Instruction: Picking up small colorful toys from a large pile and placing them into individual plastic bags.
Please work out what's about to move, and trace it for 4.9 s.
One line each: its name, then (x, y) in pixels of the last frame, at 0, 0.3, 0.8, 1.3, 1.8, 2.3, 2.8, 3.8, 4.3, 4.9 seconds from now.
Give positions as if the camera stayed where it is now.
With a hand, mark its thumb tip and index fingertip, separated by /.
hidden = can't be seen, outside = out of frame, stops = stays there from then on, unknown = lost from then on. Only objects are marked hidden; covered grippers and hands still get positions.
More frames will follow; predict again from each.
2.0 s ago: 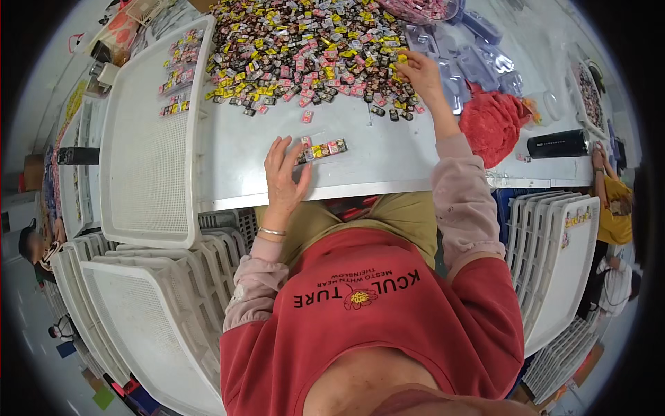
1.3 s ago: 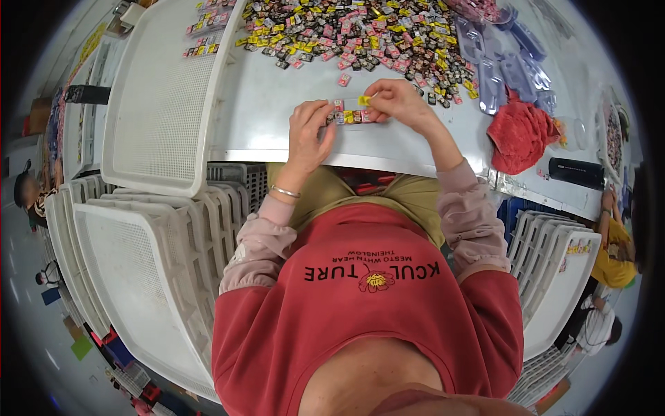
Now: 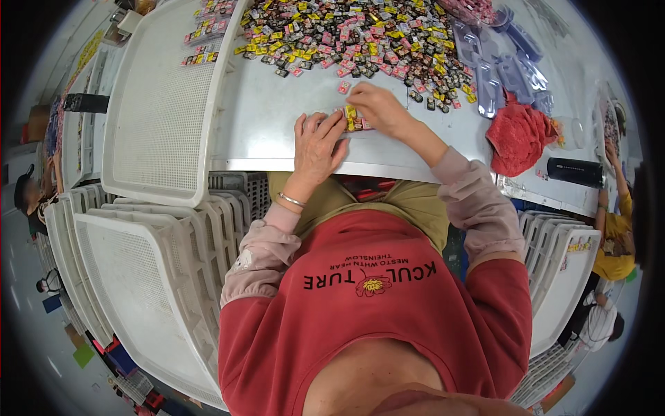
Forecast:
clear plastic blister pack of small toys: (351, 121) (349, 123) (348, 114) (349, 113) (342, 114) (342, 114) (348, 113) (345, 89) stops
small yellow toy: (350, 111) (345, 112) (339, 102) stops
small dark brown toy: hidden hidden hidden hidden hidden hidden hidden hidden (330, 18) (359, 68)
left hand: (344, 141)/(345, 120) (341, 143)/(343, 121) (343, 135)/(349, 109) (350, 140)/(351, 108) (291, 108)/(294, 98) (331, 108)/(325, 91) (352, 137)/(349, 110) (329, 10)/(329, 4) (319, 15)/(321, 13) (351, 107)/(333, 71)
right hand: (358, 110)/(351, 104) (359, 122)/(350, 116) (442, 71)/(442, 55) (380, 35)/(373, 26) (424, 50)/(423, 42) (379, 92)/(377, 83) (366, 51)/(361, 42) (401, 60)/(403, 48) (384, 45)/(388, 30) (360, 67)/(358, 63)

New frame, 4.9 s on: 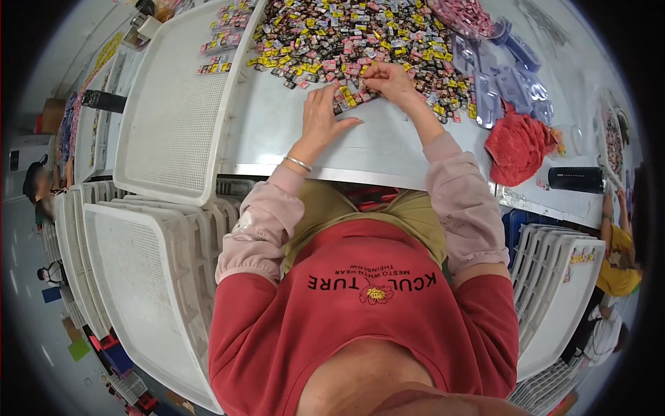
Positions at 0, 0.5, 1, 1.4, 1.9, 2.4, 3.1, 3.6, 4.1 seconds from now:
clear plastic blister pack of small toys: (351, 99) (350, 112) (349, 126) (348, 127) (347, 128) (326, 109) (217, 61) stops
small yellow toy: (345, 92) (345, 92) (345, 92) (345, 92) (345, 92) (325, 97) hidden hidden hidden
small dark brown toy: (363, 81) (359, 94) (358, 115) (357, 118) (357, 118) (345, 97) hidden hidden hidden
left hand: (355, 118)/(338, 84) (340, 130)/(342, 109) (339, 143)/(344, 122) (338, 144)/(344, 123) (332, 147)/(321, 122) (310, 117)/(290, 88) (214, 62)/(206, 63) (196, 81)/(203, 85) (263, 74)/(261, 65)
right hand: (364, 80)/(362, 76) (361, 92)/(359, 89) (360, 110)/(360, 108) (380, 112)/(372, 105) (371, 136)/(374, 116) (355, 104)/(359, 103) (347, 141)/(340, 144) (379, 155)/(373, 150) (490, 102)/(494, 101)

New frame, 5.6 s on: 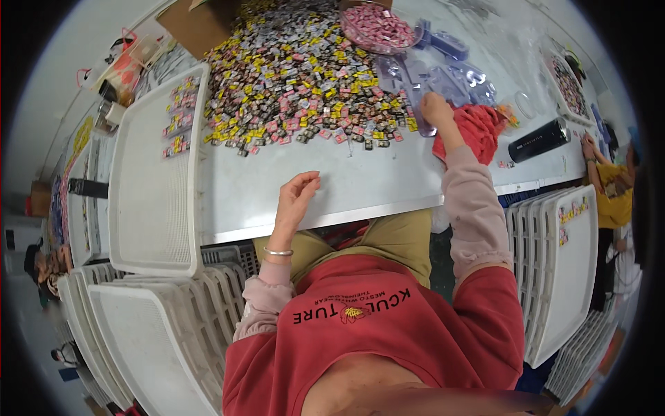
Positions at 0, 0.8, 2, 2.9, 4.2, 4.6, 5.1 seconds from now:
clear plastic blister tray: (423, 112) hidden (310, 180) hidden (315, 193) (311, 192) (306, 191)
left hand: (316, 183)/(318, 174) (269, 181)/(263, 168) (290, 203)/(286, 193) (290, 203)/(288, 191) (292, 204)/(291, 198) stops
right hand: (407, 108)/(411, 113) (317, 173)/(313, 169) (308, 142)/(305, 134) (294, 189)/(293, 185) (294, 189)/(292, 178) (297, 185)/(298, 180) (308, 181)/(300, 179)

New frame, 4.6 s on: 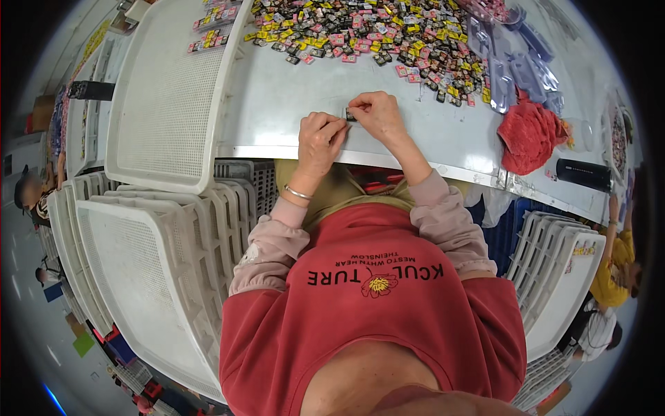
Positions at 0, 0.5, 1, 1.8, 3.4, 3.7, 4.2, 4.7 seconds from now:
clear plastic blister tray: (369, 121) (364, 118) hidden hidden hidden hidden (381, 105) hidden
small black toy: (350, 114) (351, 113) (345, 112) (344, 105) (342, 97) (347, 105) (359, 109) (350, 100)
left hand: (345, 130)/(345, 123) (345, 132)/(343, 123) (346, 126)/(338, 108) (350, 124)/(337, 98) (334, 92)/(339, 92) (340, 96)/(349, 98) (354, 94)/(353, 99) (348, 124)/(340, 85)
right hand: (352, 108)/(354, 103) (367, 109)/(359, 103) (351, 115)/(354, 102) (355, 106)/(352, 95) (350, 98)/(351, 94) (354, 104)/(352, 98) (364, 109)/(353, 92) (353, 102)/(354, 95)

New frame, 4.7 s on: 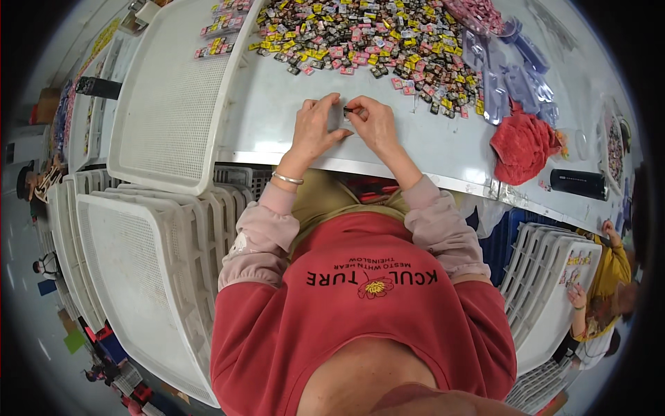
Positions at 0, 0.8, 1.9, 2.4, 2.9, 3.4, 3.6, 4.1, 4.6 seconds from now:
left hand: (345, 134)/(338, 96) (348, 114)/(347, 115) (349, 137)/(347, 114) (337, 133)/(335, 112) (333, 133)/(337, 117) (336, 136)/(335, 118) (336, 134)/(338, 117) (334, 133)/(336, 117) (319, 128)/(322, 114)
right hand: (350, 113)/(352, 106) (361, 104)/(357, 102) (350, 121)/(352, 120) (348, 129)/(335, 118) (352, 68)/(353, 49) (361, 50)/(362, 32) (331, 60)/(326, 51) (319, 57)/(318, 55) (353, 67)/(351, 56)

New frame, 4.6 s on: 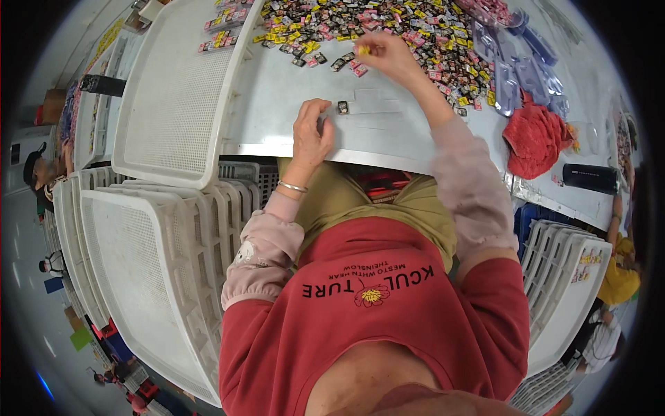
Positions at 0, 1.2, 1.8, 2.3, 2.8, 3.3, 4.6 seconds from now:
small yellow toy: (364, 50) (370, 84) (369, 100) (361, 104) (356, 106) (351, 109) (351, 109)
small pink toy: (361, 71) (361, 71) (361, 71) (361, 71) (361, 71) (356, 76) (359, 111)
left hand: (326, 120)/(328, 106) (331, 121)/(334, 110) (356, 100)/(363, 97) (344, 129)/(350, 111) (345, 133)/(347, 112) (342, 133)/(345, 109) (349, 135)/(353, 111)
right hand: (359, 58)/(357, 47) (375, 86)/(372, 77) (382, 88)/(372, 89) (366, 102)/(368, 102) (352, 108)/(352, 107) (361, 76)/(356, 70) (369, 110)/(364, 105)

